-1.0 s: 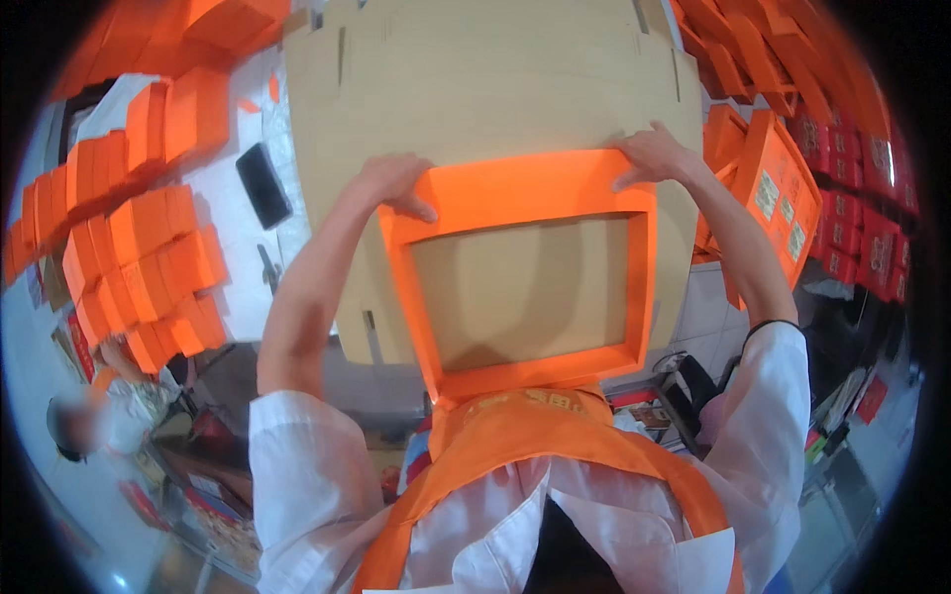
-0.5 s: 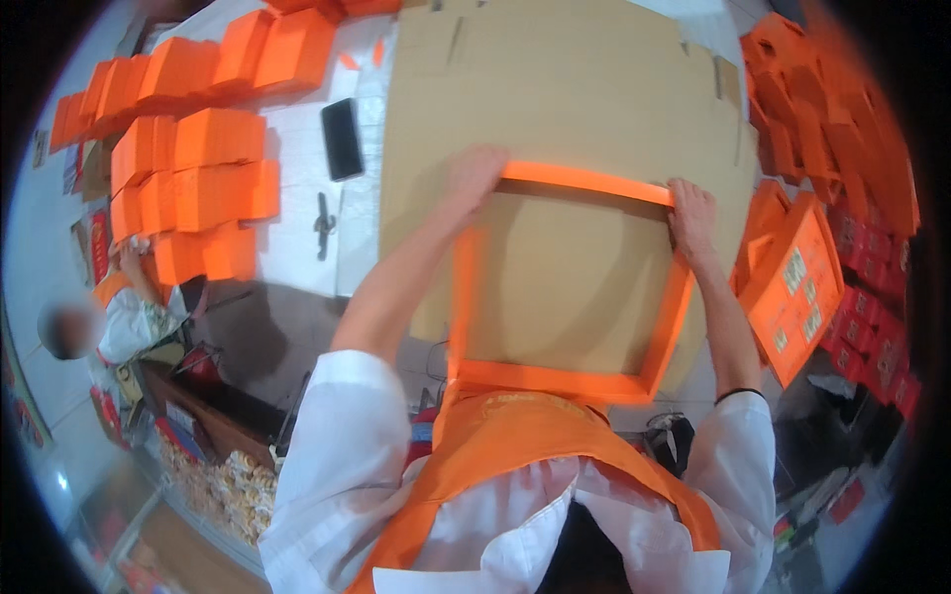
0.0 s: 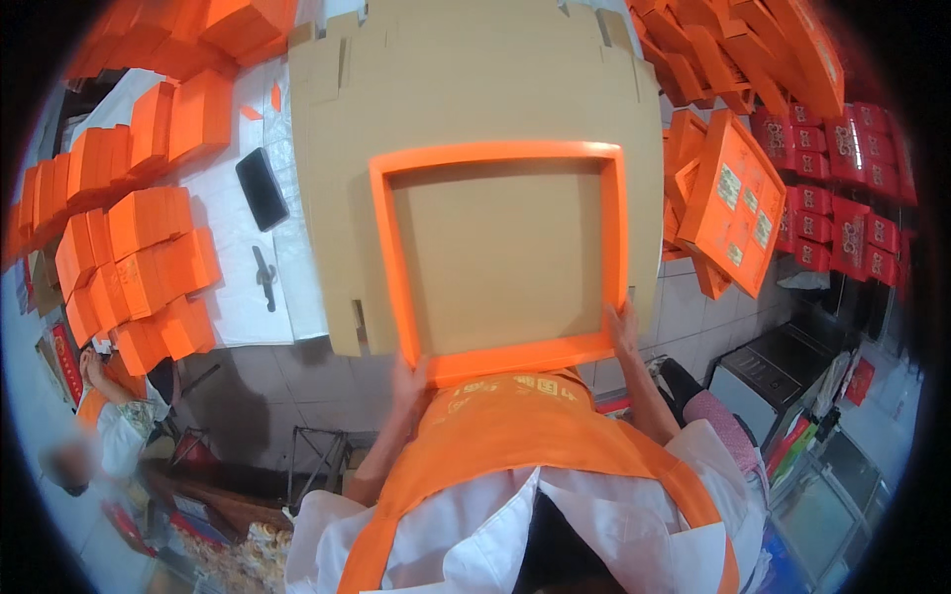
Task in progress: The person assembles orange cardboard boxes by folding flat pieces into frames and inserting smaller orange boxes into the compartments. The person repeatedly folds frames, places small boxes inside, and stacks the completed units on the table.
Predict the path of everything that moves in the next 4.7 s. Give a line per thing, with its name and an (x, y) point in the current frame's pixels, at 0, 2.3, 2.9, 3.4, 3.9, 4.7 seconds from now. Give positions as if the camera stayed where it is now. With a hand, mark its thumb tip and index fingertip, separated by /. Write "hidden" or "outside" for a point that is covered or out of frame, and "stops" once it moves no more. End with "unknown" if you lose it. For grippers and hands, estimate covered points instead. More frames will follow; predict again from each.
orange cardboard tray frame: (502, 260) (477, 191) stops

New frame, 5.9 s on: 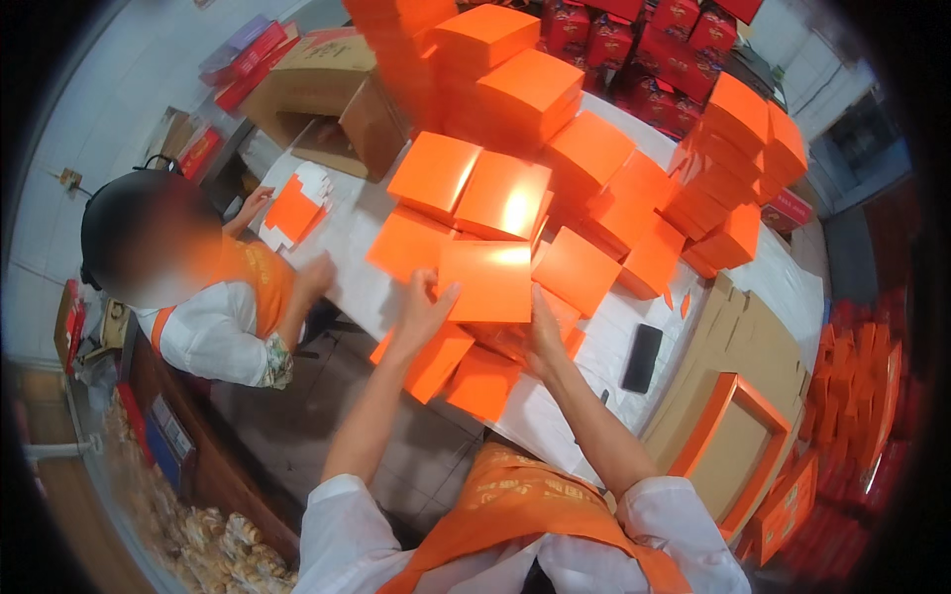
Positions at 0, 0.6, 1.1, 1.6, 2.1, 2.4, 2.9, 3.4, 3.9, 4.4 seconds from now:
orange cardboard tray frame: (733, 453) (733, 453) (733, 453) (733, 453) (733, 453) (733, 453) (733, 453) (738, 459) (721, 456) (708, 452)
square orange box with calligraphy: (486, 281) (638, 339) (662, 382) (744, 464) (766, 443) stops
square orange box with calligraphy: hidden (476, 277) (474, 271) (557, 356) (700, 497) (732, 494) (695, 487) (704, 496) (702, 498) (716, 507)
left hand: (455, 288)/(437, 282) (507, 319)/(465, 275) (482, 299)/(443, 251) (538, 360)/(514, 316) (701, 481)/(698, 483) (718, 481)/(707, 474) (700, 483)/(691, 462) (706, 479)/(709, 450) (726, 461)/(726, 437) (705, 511)/(702, 490)
right hand: (532, 287)/(514, 283) (665, 370)/(653, 359) (688, 420)/(682, 404) (724, 478)/(748, 476) (727, 504)/(720, 490) (749, 506)/(753, 496) (719, 512)/(722, 509) (749, 494)/(760, 489) (727, 504)/(738, 498) (734, 502)/(738, 500)

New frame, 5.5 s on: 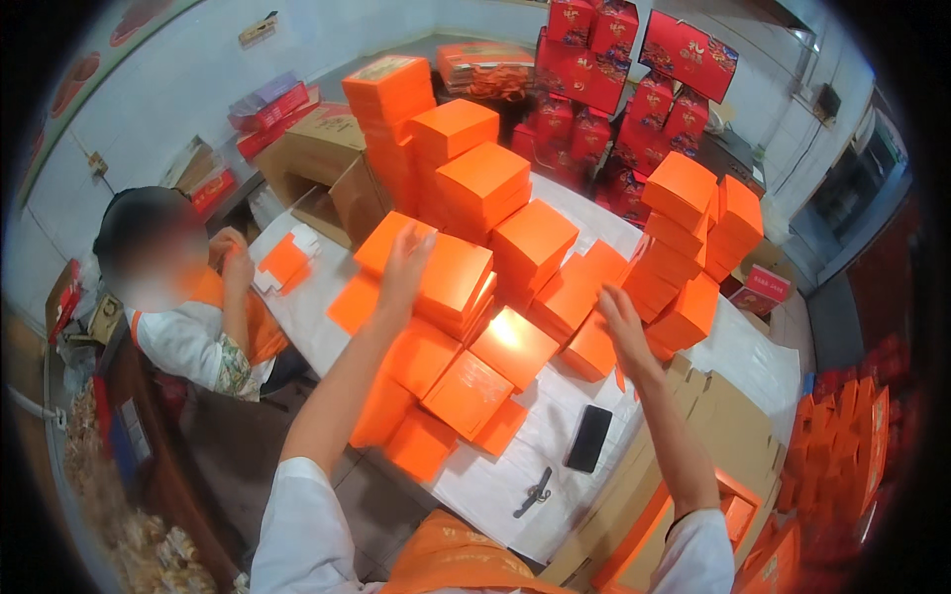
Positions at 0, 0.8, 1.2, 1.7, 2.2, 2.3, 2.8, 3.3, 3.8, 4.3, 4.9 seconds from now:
square orange box with landscape picture: hidden (577, 251) (654, 493) (701, 578) (699, 545) (697, 543) (701, 543) (703, 543) (724, 546) stops
square orange box with landscape picture: hidden (539, 231) (659, 465) (673, 557) (645, 552) (646, 552) (621, 535) (625, 533) (648, 540) (653, 526) (663, 526)
left hand: (428, 236)/(412, 226) (545, 302)/(526, 262) (613, 509)/(643, 545) (664, 568)/(669, 537) (641, 565)/(635, 565) (642, 565)/(635, 563) (619, 552)/(604, 542) (621, 550)/(610, 542) (645, 557)/(635, 548) (619, 563)/(618, 541) (621, 565)/(617, 538)
right hand: (603, 297)/(600, 287) (590, 272)/(563, 267) (660, 501)/(643, 473) (690, 569)/(696, 546) (699, 527)/(697, 519) (687, 529)/(692, 514) (661, 542)/(687, 522) (673, 538)/(700, 523) (678, 553)/(684, 543) (671, 533)/(672, 524) (680, 535)/(688, 529)

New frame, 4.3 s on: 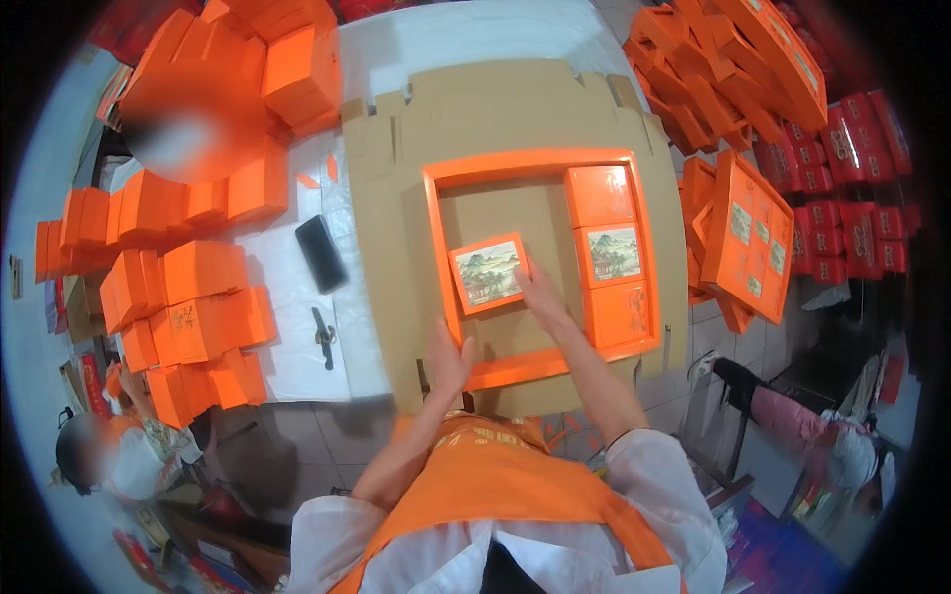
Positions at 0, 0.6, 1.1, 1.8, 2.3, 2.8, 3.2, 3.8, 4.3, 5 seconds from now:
orange cardboard tray frame: (541, 264) (527, 267) (518, 252) stops
square orange box with landscape picture: (490, 273) (514, 261) (458, 262) stops
square orange box with calligraphy: hidden hidden hidden (207, 423) (436, 356) (522, 322) (564, 302) (533, 174) (467, 186) (447, 205)
square orange box with calligraphy: hidden (175, 392) (175, 392) (224, 432) (409, 359) (473, 329) (452, 316) (470, 353) (473, 356) (477, 348)
left hand: (470, 344)/(448, 321) (460, 350)/(435, 322) (148, 406)/(157, 395) (204, 425)/(207, 403) (372, 364)/(392, 348) (439, 335)/(443, 323) (406, 336)/(409, 319) (438, 355)/(431, 346) (443, 358)/(438, 350) (441, 353)/(433, 342)
right hand: (517, 268)/(521, 254) (538, 260)/(550, 245) (234, 388)/(244, 365) (246, 378)/(242, 383) (445, 344)/(432, 339) (543, 333)/(516, 312) (578, 311)/(563, 293) (559, 199)/(546, 189) (470, 202)/(460, 200) (487, 253)/(477, 253)

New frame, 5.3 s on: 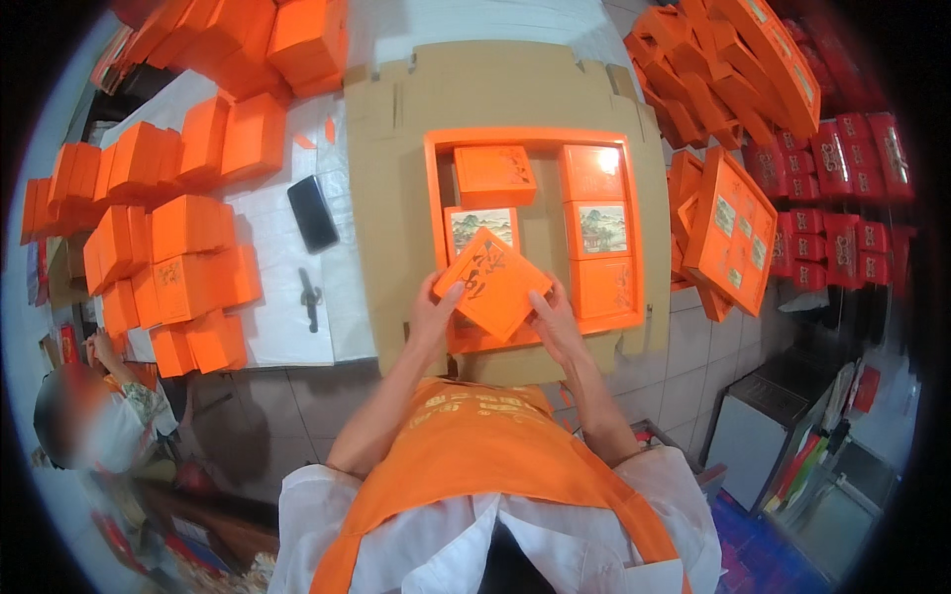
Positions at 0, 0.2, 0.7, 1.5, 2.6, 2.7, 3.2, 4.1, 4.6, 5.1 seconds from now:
square orange box with landscape picture: (481, 232) (481, 232) (481, 232) (481, 232) (481, 232) (491, 246) (474, 251) stops
square orange box with calligraphy: (493, 282) (499, 287) (527, 294) (491, 289) (495, 314) stops
long orange box with picture strip: hidden hidden hidden hidden hidden hidden hidden (162, 37) (184, 13) (489, 287)
long orange box with picture strip: hidden hidden hidden hidden hidden hidden hidden (169, 6) (251, 81) (425, 299)
left hand: (458, 286)/(446, 274) (466, 297)/(455, 285) (496, 305)/(475, 262) (466, 305)/(470, 287) (461, 255)/(425, 227) (457, 263)/(427, 244) (448, 262)/(425, 242) (141, 32)/(167, 31) (232, 165)/(181, 117) (425, 286)/(391, 238)
right hand: (533, 290)/(540, 274) (539, 289)/(552, 264) (541, 316)/(535, 310) (535, 254)/(538, 246) (536, 216)/(534, 206) (533, 256)/(538, 239) (508, 239)/(511, 223) (165, 9)/outside (323, 94)/(335, 90) (500, 280)/(476, 275)

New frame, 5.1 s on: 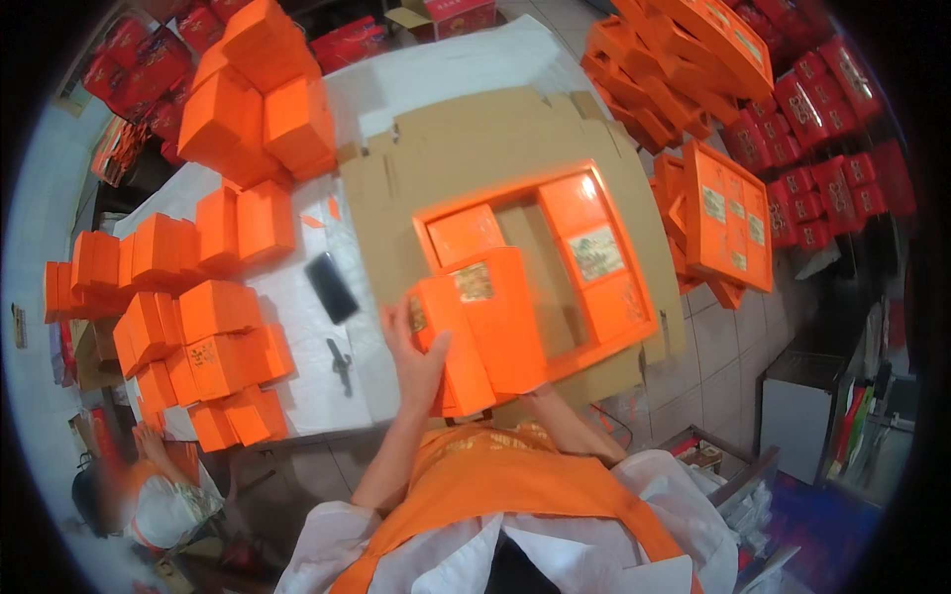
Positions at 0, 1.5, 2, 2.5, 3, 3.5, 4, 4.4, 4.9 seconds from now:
long orange box with picture strip: (501, 322) (592, 253) (554, 298) (559, 312) stops
long orange box with picture strip: (446, 345) (468, 349) (467, 351) (490, 327) (517, 298) (549, 285) (557, 233) (538, 232) (527, 235)
left hand: (444, 332)/(407, 296) (501, 345)/(473, 303) (500, 348)/(476, 306) unknown
right hand: (513, 317)/(492, 318) (591, 295)/(607, 240) (544, 329)/(576, 287) (545, 350)/(565, 316) (533, 340)/(544, 304) (580, 302)/(602, 257) (574, 233)/(586, 215) (555, 223)/(562, 210) (547, 242)/(550, 217)

